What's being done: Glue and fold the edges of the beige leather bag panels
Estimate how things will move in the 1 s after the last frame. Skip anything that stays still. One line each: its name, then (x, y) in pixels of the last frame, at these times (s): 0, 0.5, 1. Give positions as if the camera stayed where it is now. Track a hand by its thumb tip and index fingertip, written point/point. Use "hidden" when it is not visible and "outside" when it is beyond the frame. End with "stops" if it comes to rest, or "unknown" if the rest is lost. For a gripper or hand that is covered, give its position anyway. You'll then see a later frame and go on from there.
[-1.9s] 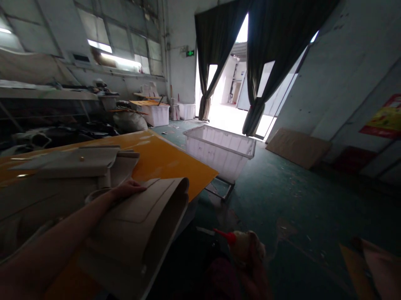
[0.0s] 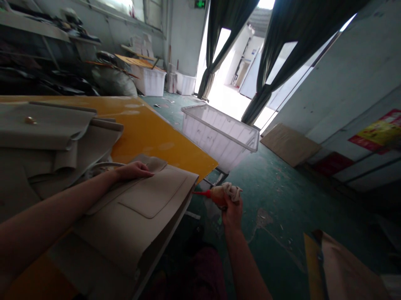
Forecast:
glue bottle with red nozzle: (221, 195) (216, 209) (207, 232)
right hand: (225, 193)/(233, 190) (221, 206)/(230, 201) (212, 228)/(221, 220)

